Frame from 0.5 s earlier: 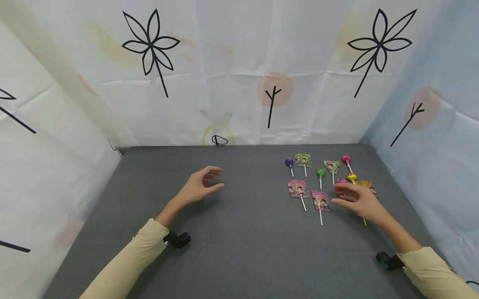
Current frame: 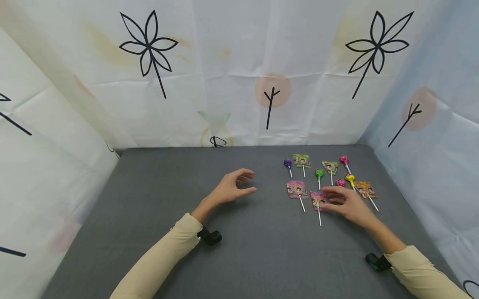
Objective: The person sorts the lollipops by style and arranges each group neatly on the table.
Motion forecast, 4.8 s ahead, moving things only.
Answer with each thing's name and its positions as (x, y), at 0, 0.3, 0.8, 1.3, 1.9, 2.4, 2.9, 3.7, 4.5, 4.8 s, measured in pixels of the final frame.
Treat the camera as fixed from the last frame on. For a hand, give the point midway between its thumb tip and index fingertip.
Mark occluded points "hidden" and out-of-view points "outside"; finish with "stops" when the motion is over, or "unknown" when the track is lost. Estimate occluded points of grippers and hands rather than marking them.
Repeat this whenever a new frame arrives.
left hand: (253, 183) (260, 186) (272, 189) (284, 188) (296, 186) stops

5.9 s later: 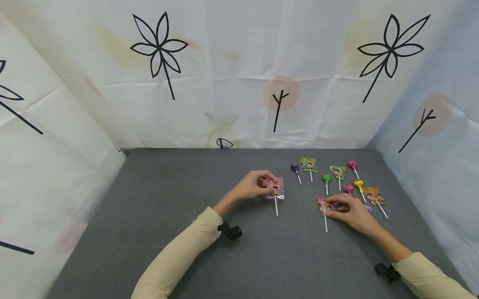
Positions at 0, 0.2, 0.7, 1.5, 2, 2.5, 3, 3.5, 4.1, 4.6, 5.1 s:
flat lollipop in pink wrapper: (275, 190) (267, 190) (236, 189) (200, 187) (189, 183) stops
left hand: (275, 189) (266, 189) (235, 188) (200, 184) (188, 179) (185, 178) stops

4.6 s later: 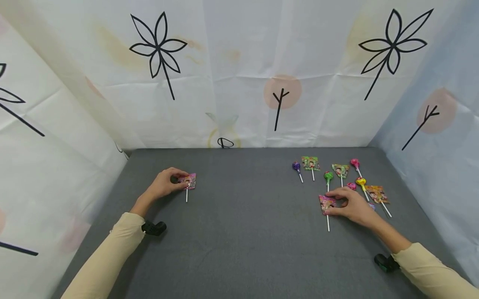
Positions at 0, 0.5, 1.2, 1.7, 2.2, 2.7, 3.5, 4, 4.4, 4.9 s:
flat lollipop in pink wrapper: (327, 207) (327, 207) (327, 208) (329, 209) (327, 208) (322, 204) (306, 193) (291, 187) (272, 184) (248, 182)
right hand: (325, 204) (325, 204) (325, 205) (326, 204) (325, 202) (320, 198) (305, 187) (291, 182) (272, 179) (248, 177)

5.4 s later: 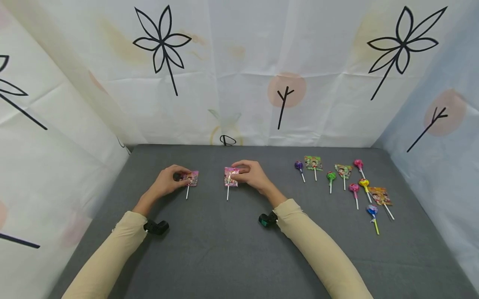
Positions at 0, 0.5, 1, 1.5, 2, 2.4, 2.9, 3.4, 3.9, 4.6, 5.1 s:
flat lollipop in pink wrapper: (231, 179) (210, 179) (207, 180) stops
right hand: (230, 173) (210, 173) (205, 173) (206, 173) (230, 167) (259, 166) (296, 167) (323, 160) (323, 160) (315, 161) (312, 163)

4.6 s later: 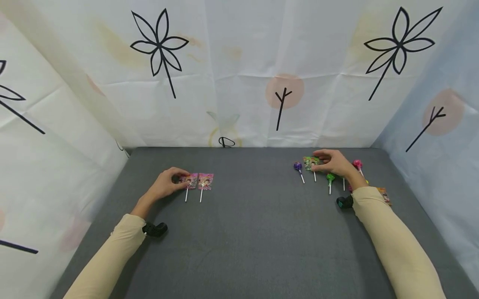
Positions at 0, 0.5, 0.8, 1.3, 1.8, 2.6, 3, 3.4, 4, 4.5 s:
flat lollipop in green wrapper: (313, 164) (312, 164) (313, 165) (316, 163) (319, 161) (312, 168) (291, 174) (265, 178) (236, 182) (226, 182)
right hand: (314, 162) (311, 163) (312, 164) (315, 160) (319, 156) (312, 163) (292, 169) (265, 173) (236, 176) (225, 175)

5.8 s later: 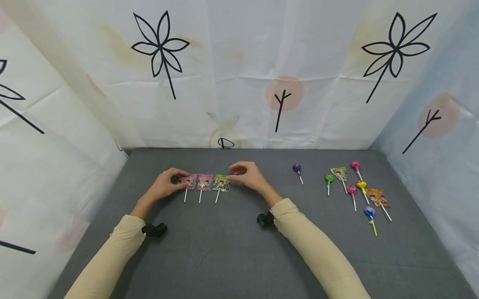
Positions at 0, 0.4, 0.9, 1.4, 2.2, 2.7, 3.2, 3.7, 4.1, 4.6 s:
right hand: (228, 174) (248, 174) (290, 170) (328, 176) (346, 171) (341, 168) (339, 169) stops

